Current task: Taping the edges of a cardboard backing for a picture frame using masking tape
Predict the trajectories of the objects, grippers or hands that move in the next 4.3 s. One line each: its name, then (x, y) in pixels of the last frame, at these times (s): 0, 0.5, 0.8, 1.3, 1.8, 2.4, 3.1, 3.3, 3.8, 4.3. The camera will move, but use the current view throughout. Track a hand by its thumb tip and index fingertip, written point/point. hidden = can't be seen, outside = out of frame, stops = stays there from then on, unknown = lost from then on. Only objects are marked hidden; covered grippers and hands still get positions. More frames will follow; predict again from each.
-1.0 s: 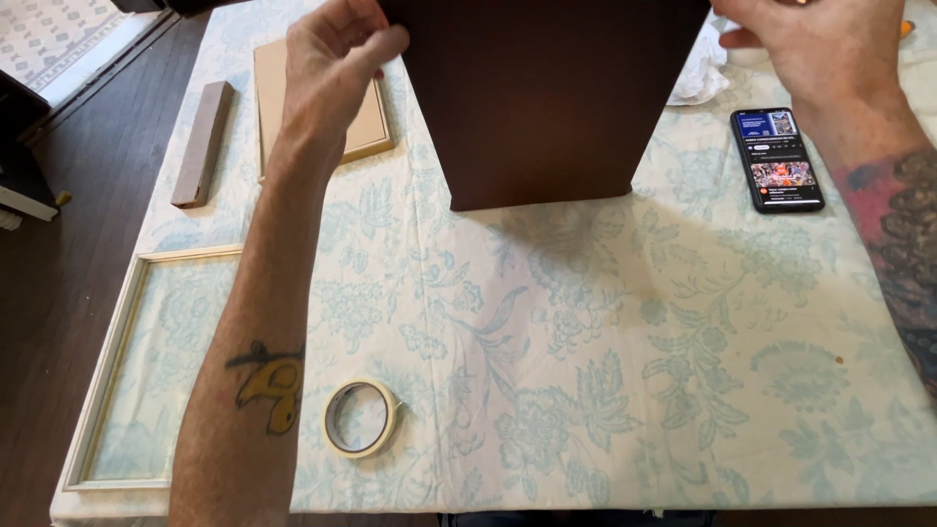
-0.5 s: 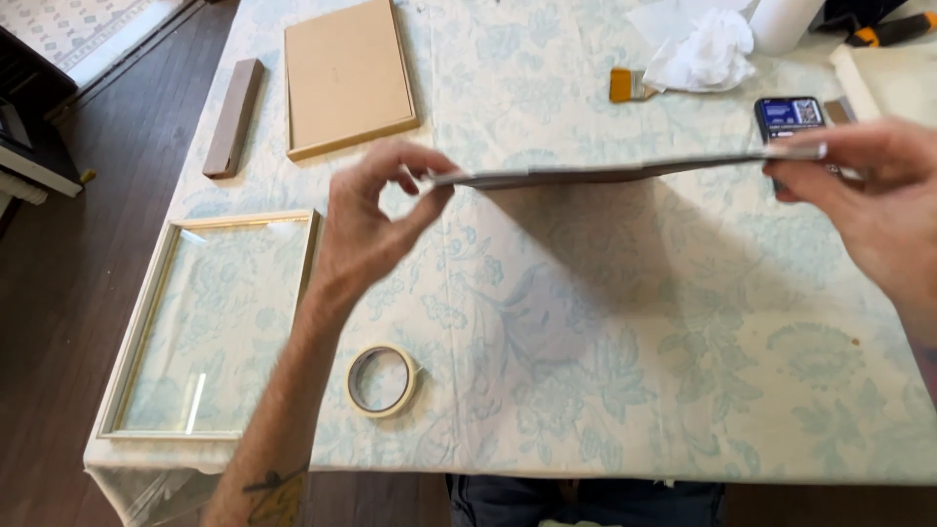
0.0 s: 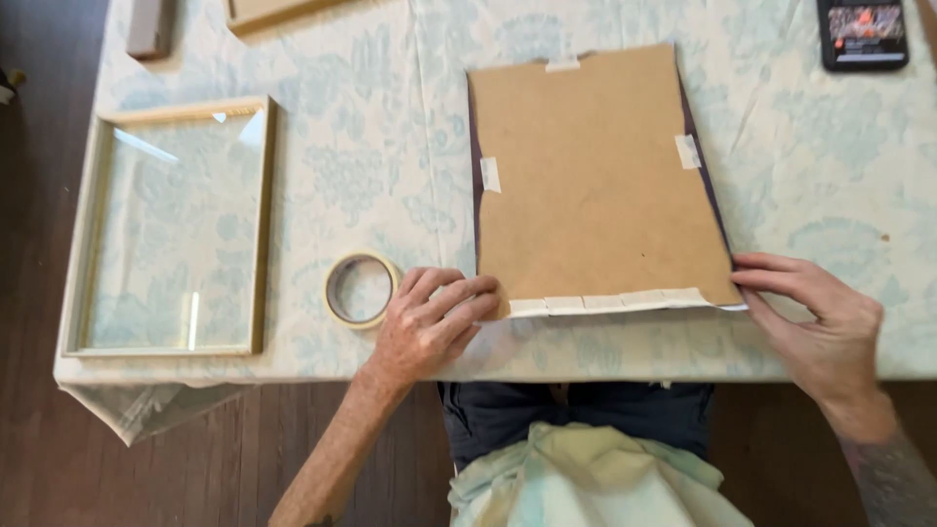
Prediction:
roll of masking tape: (362, 290) (362, 290) (362, 290) (362, 290) (362, 290) (355, 290) (379, 294) (384, 295) (365, 294) (348, 292)
left hand: (482, 306)/(493, 297) (500, 342)/(523, 311) (520, 321)/(533, 307) (506, 311)/(515, 294) (474, 324)/(470, 283) (395, 312)/(386, 277) (427, 293)/(436, 280) (435, 289)/(439, 285) (409, 290)/(419, 288) (402, 292)/(395, 258)
right hand: (738, 285)/(735, 280) (670, 329)/(656, 303) (577, 321)/(568, 309) (584, 341)/(575, 319) (541, 324)/(532, 320) (395, 288)/(383, 266) (444, 284)/(434, 267) (444, 286)/(438, 280) (420, 297)/(420, 292) (564, 355)/(552, 297)

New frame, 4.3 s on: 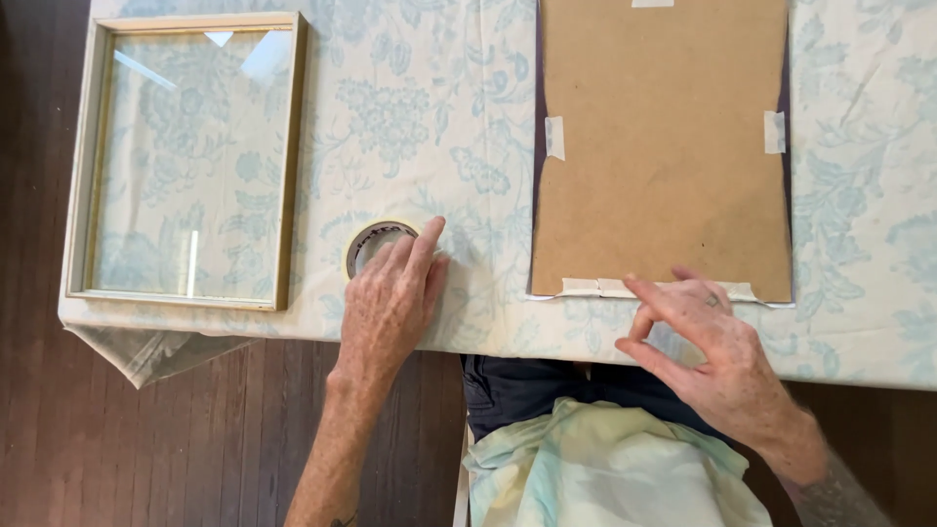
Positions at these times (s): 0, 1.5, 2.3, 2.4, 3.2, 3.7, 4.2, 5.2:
small piece of masking tape: (618, 284) (691, 273) (697, 304) (632, 331) (587, 330) (592, 329) (563, 282) (572, 262)
left hand: (442, 259)/(438, 221) (546, 294)/(513, 239) (562, 328)/(565, 309) (563, 320)/(557, 312) (553, 310)/(536, 320) (540, 312)/(537, 314) (542, 301)/(538, 307) (558, 310)/(550, 316)
right hand: (625, 344)/(627, 282) (701, 313)/(703, 283) (709, 345)/(712, 308) (649, 370)/(642, 341) (608, 342)/(589, 337) (606, 347)/(590, 342) (588, 310)/(568, 292) (584, 309)/(579, 270)

